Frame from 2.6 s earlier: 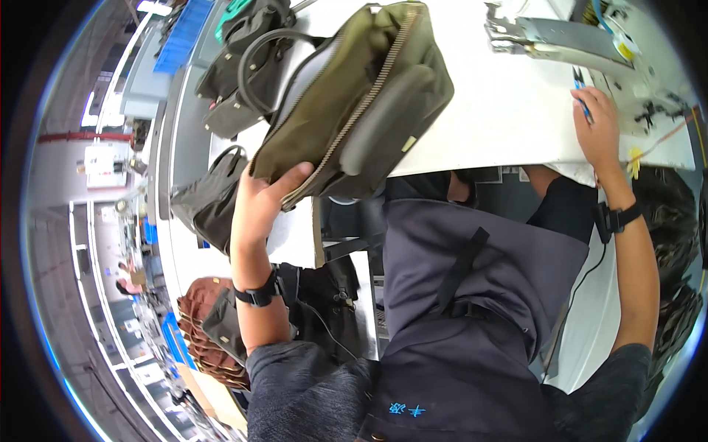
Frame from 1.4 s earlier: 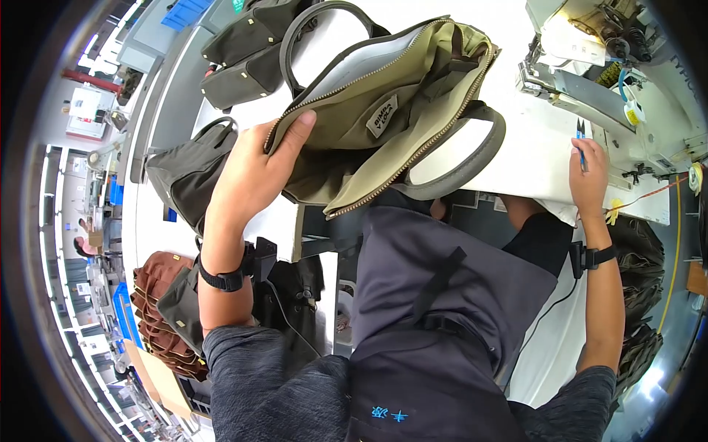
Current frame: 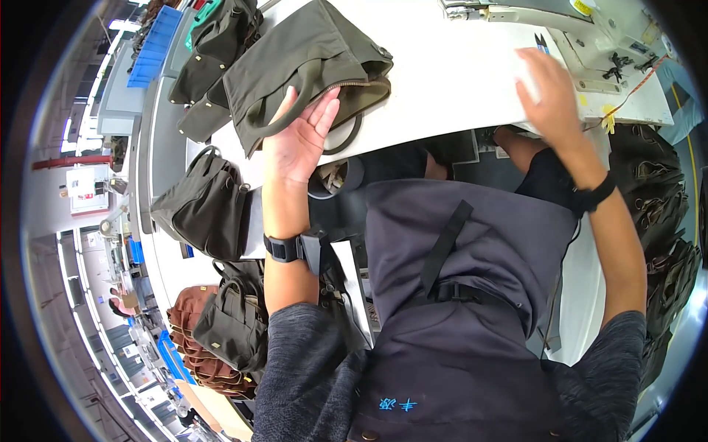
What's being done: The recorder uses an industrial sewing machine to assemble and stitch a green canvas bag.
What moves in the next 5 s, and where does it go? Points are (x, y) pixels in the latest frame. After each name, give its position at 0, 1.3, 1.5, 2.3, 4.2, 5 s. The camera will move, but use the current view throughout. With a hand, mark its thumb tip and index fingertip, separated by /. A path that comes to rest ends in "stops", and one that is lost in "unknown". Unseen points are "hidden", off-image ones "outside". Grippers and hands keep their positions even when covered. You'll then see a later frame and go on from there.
olive green canvas zipper bag: (308, 75) (331, 112) (314, 112) (371, 149) (381, 151) (375, 143)
left hand: (285, 89)/(312, 79) (329, 17)/outside (312, 32)/(308, 18) (361, 42)/(363, 19) (373, 39)/(358, 32) (345, 45)/(344, 24)
right hand: (519, 81)/(520, 53) (370, 37)/(370, 28) (374, 37)/(379, 41) (399, 31)/(401, 30) (421, 36)/(425, 34) (395, 18)/(393, 10)

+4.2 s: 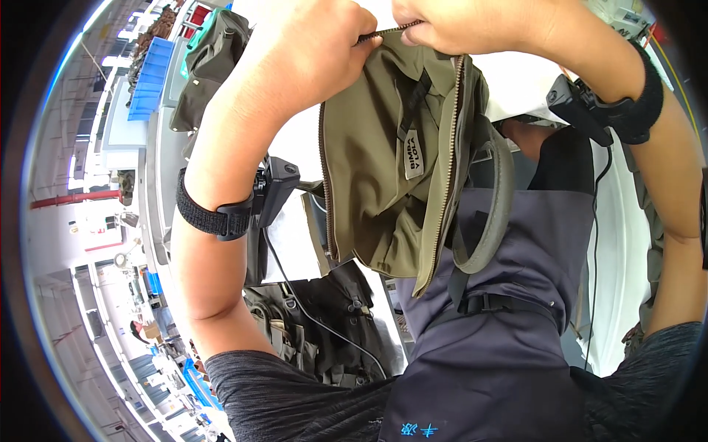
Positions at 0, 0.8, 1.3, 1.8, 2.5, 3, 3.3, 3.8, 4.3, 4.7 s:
olive green canvas zipper bag: (400, 155) (392, 149) (391, 155) (405, 151) (344, 153) (337, 55) (336, 62) (352, 40) (341, 32) (328, 2)
left hand: (377, 39)/(360, 33) (348, 48)/(343, 27) (354, 36)/(346, 30) (369, 76)/(339, 63) (261, 79)/(255, 86) (399, 145)/(395, 127) (351, 100)/(389, 87) (300, 80)/(357, 53) (325, 55)/(358, 34) outside
right hand: (425, 30)/(427, 29) (394, 16)/(390, 10) (368, 28)/(364, 18) (424, 39)/(434, 31) (388, 64)/(392, 57) (411, 57)/(408, 52) (415, 62)/(412, 52) (403, 72)/(401, 61) (412, 78)/(400, 58) outside

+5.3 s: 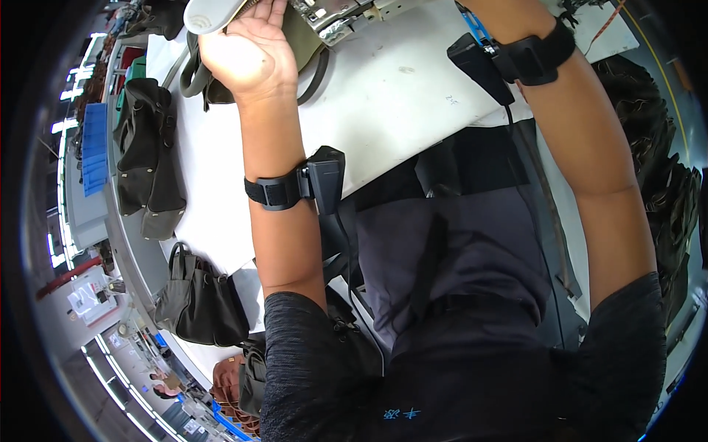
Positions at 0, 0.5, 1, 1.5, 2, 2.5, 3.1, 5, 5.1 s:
olive green canvas zipper bag: (238, 69) (216, 61) (211, 74) (219, 74) (221, 76) (222, 78) (224, 79) (227, 70) (223, 76)
left hand: (201, 7)/outside (210, 10)/outside (219, 46)/(252, 12) (240, 59)/(270, 22) (246, 54)/(278, 17) (243, 34)/(269, 3) (254, 27)/(282, 4) (271, 16)/outside (269, 19)/outside

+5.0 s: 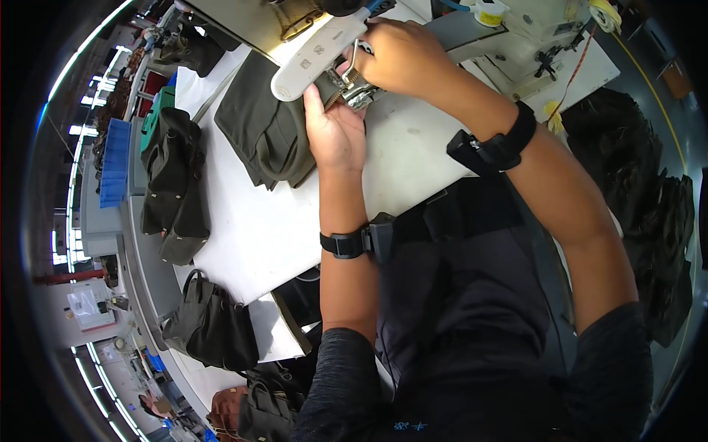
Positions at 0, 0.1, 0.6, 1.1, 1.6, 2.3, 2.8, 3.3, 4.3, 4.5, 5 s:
olive green canvas zipper bag: (265, 124) (262, 128) (265, 128) (268, 132) (265, 131) (269, 136) (271, 128) (282, 105) (269, 122) stops
left hand: (303, 82)/(329, 57) (301, 84)/(324, 66) (299, 78)/(317, 57) (309, 76)/(325, 67) (295, 79)/(316, 66) (305, 91)/(322, 71) (318, 81)/(330, 66) (337, 80)/(353, 59) (325, 99)/(335, 98) (332, 98)/(330, 87) (334, 103)/(332, 93)
right hand: (354, 49)/(359, 46) (354, 46)/(365, 49) (356, 58)/(356, 56) (346, 70)/(352, 62) (352, 69)/(347, 68) (357, 66)/(360, 65) (378, 64)/(382, 60) (369, 58)/(364, 54) (349, 52)/(355, 40) (354, 50)/(366, 43) (353, 49)/(368, 46)

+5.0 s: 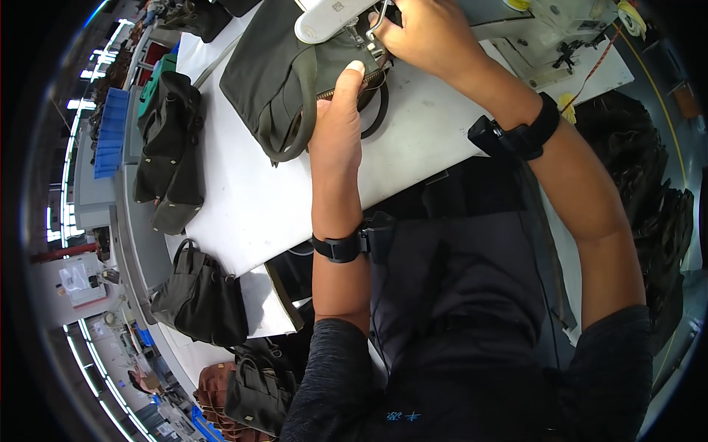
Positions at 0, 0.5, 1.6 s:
olive green canvas zipper bag: (285, 77) (287, 82) (275, 60)
left hand: (353, 63)/(350, 54) (352, 66)/(350, 54) (345, 66)/(337, 60)

